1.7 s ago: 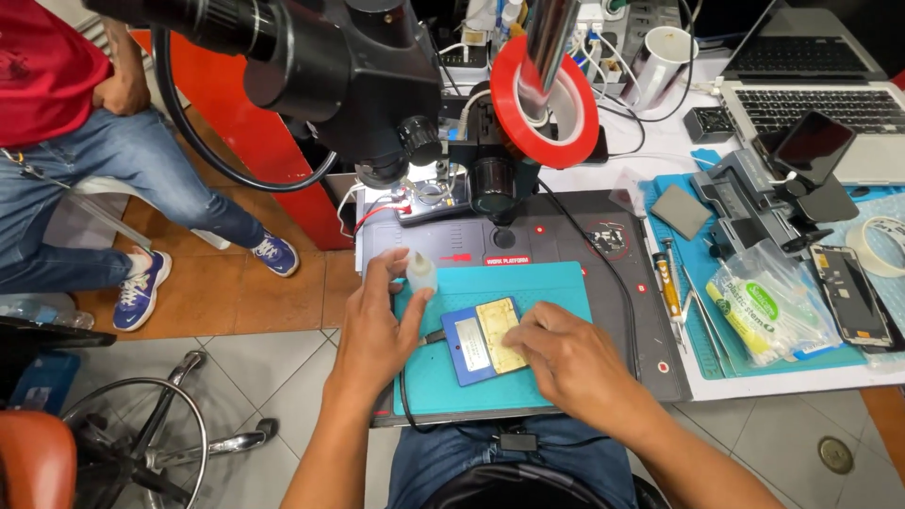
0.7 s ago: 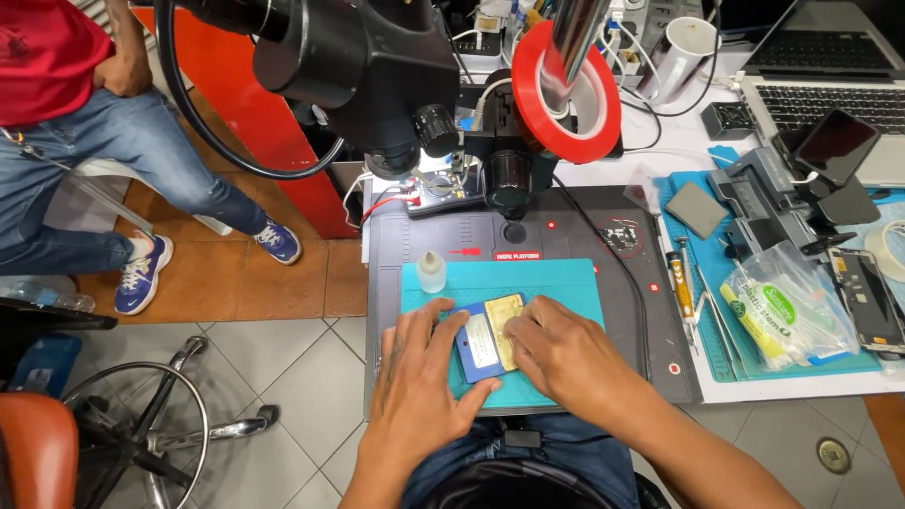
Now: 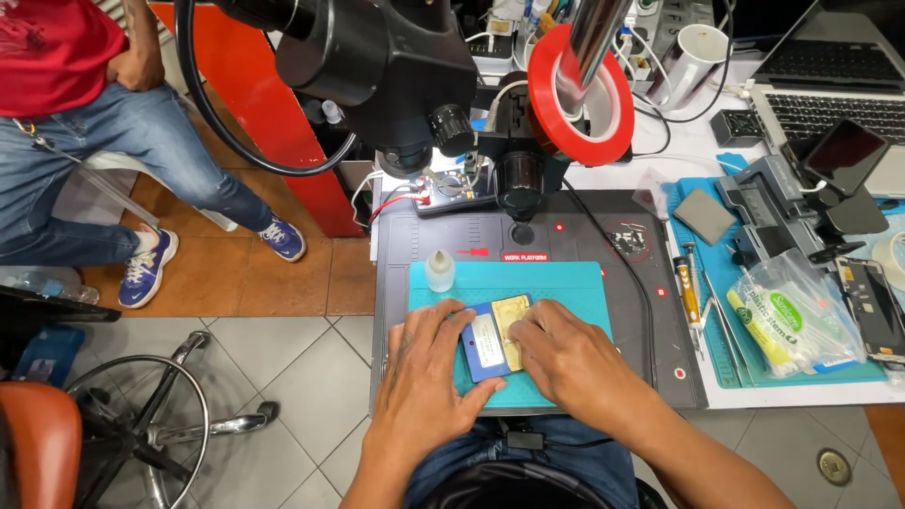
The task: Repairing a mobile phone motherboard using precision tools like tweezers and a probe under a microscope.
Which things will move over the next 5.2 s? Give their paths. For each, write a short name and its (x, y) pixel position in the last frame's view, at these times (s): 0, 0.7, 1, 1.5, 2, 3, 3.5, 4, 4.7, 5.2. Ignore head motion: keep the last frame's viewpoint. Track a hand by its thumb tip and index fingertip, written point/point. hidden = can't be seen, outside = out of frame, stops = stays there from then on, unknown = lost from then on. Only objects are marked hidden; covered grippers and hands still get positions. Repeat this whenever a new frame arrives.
right hand: (524, 342)/(521, 337) (533, 332)/(522, 330) (529, 335)/(523, 329) (527, 337)/(515, 326) (524, 326)/(529, 331) (520, 328)/(518, 323) (539, 341)/(530, 338) (533, 346)/(521, 339) (547, 354)/(523, 350) (548, 358)/(526, 356)

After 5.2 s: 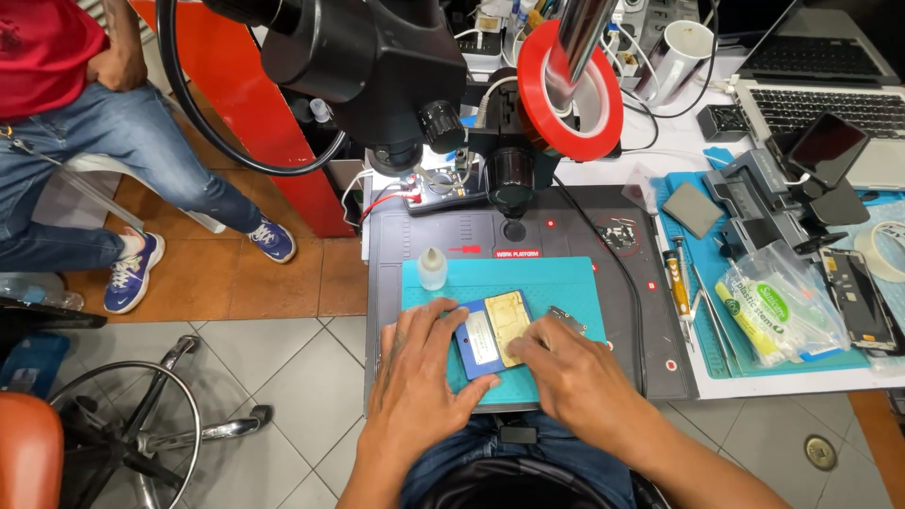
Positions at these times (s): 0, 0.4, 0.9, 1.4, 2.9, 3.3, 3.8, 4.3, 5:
right hand: (541, 355)/(519, 354) (540, 336)/(521, 338) (530, 340)/(522, 339) (511, 344)/(526, 347) (534, 373)/(525, 361) (535, 367)/(529, 355) (545, 380)/(518, 358) (546, 374)/(522, 358) (557, 367)/(548, 354)

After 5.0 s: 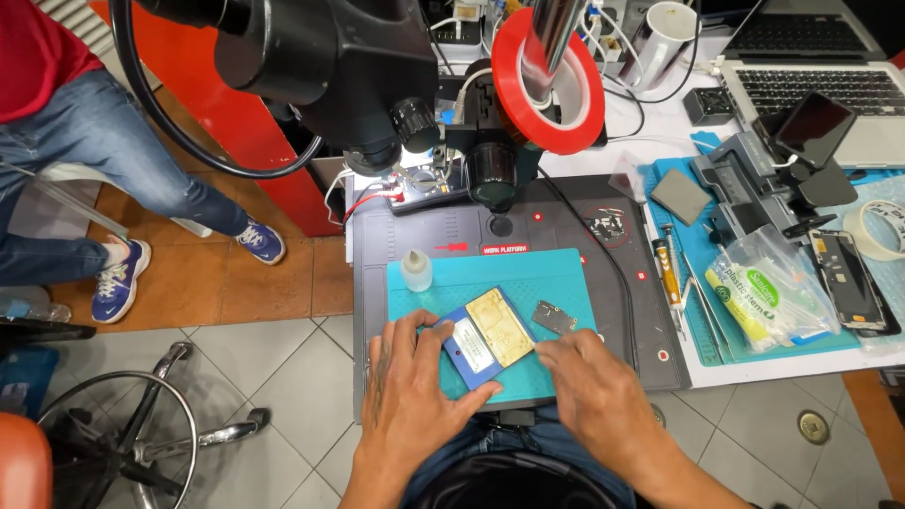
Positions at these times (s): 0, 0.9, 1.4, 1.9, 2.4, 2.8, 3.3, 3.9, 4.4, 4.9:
right hand: (548, 364)/(538, 351) (515, 310)/(507, 305) (510, 310)/(509, 306) (504, 309)/(497, 302) (507, 310)/(498, 303) (508, 315)/(497, 306) (505, 319)/(489, 312) (500, 317)/(490, 312) (505, 333)/(499, 336) (497, 319)/(488, 320)

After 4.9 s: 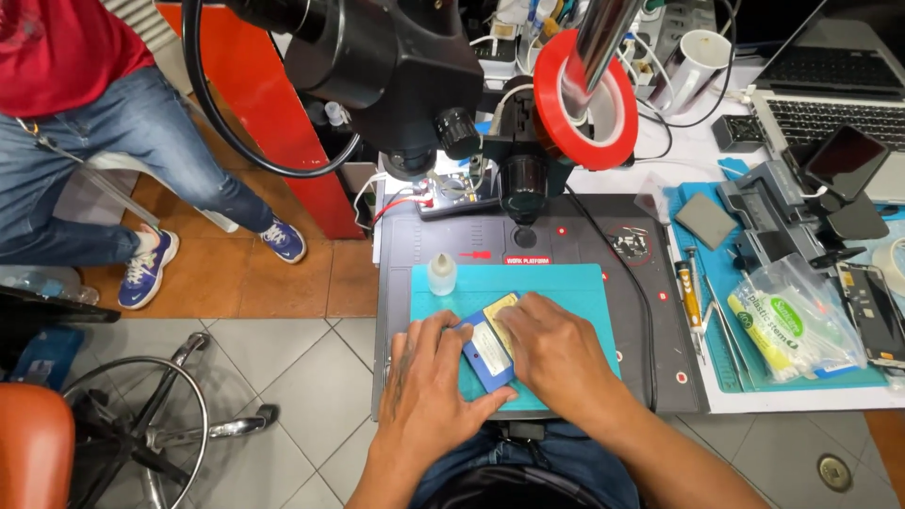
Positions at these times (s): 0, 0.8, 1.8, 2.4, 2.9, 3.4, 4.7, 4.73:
right hand: (519, 327)/(509, 327) (542, 318)/(536, 304) (550, 348)/(545, 346) (548, 374)/(534, 363) (543, 371)/(534, 367) (546, 369)/(533, 367) (551, 374)/(550, 360) (548, 375)/(547, 361)

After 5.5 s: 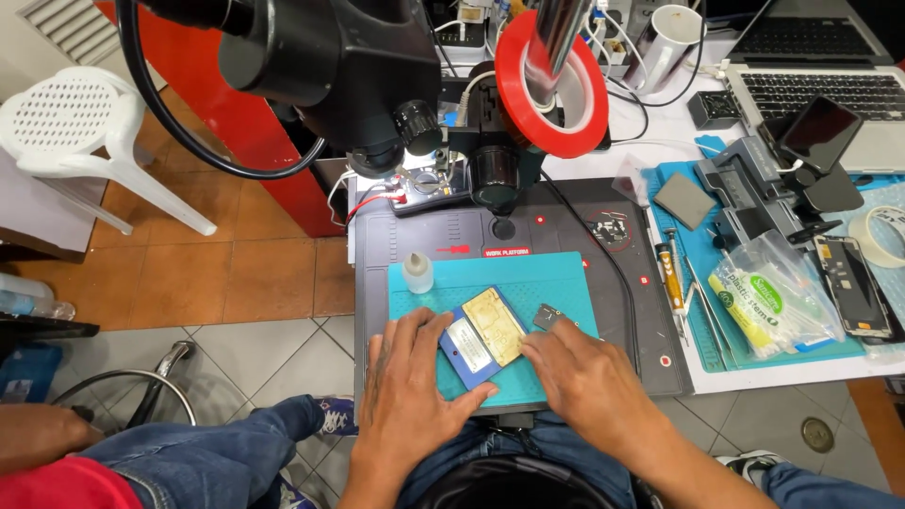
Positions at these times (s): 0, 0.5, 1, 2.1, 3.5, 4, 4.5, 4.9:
small phone motherboard: (552, 320) (552, 320) (552, 320) (552, 320) (552, 320) (552, 320) (556, 328) (529, 367)
left hand: (497, 388)/(449, 317) (495, 389)/(449, 317) (495, 389)/(449, 318) (498, 390)/(450, 317) (482, 398)/(453, 316) (494, 390)/(458, 315) (512, 390)/(467, 313) (521, 382)/(516, 336)
right hand: (527, 354)/(528, 345) (498, 325)/(491, 315) (508, 328)/(490, 323) (514, 330)/(489, 332) (672, 298)/(669, 295) (591, 344)/(608, 313) (563, 343)/(578, 317) (531, 384)/(568, 363)

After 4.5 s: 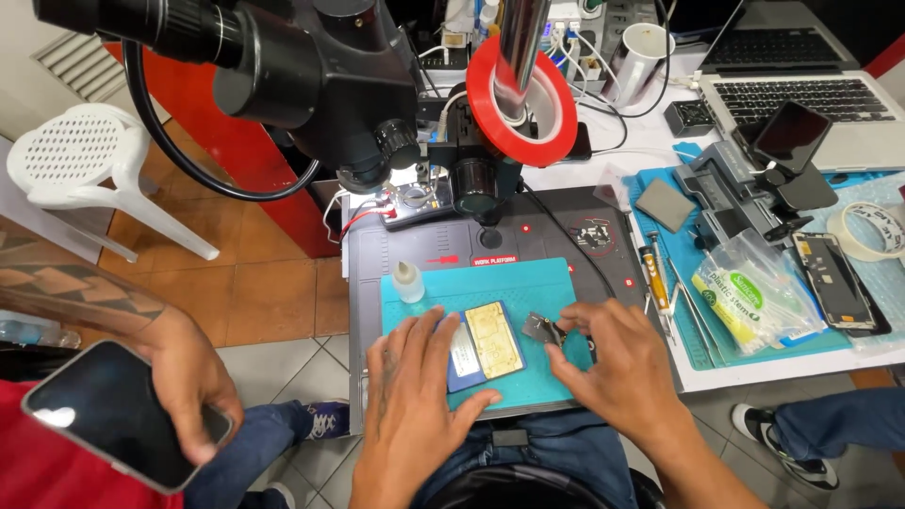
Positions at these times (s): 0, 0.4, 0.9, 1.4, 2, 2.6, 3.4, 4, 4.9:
small phone motherboard: (543, 331) (513, 366) (506, 357) (506, 350) (509, 346) (494, 346) (491, 348) (507, 345) (507, 345)
left hand: (501, 392)/(455, 319) (507, 381)/(500, 337) (510, 328)/(489, 348) (504, 314)/(481, 341) (479, 329)/(501, 323) (467, 347)/(480, 315) (488, 359)/(486, 338) (493, 396)/(437, 349) (470, 387)/(463, 366)
right hand: (551, 346)/(563, 319) (516, 383)/(549, 360) (522, 360)/(517, 345) (516, 371)/(511, 335) (516, 369)/(521, 344) (509, 366)/(508, 358) (512, 374)/(508, 361) (519, 387)/(504, 285) (492, 380)/(563, 304)

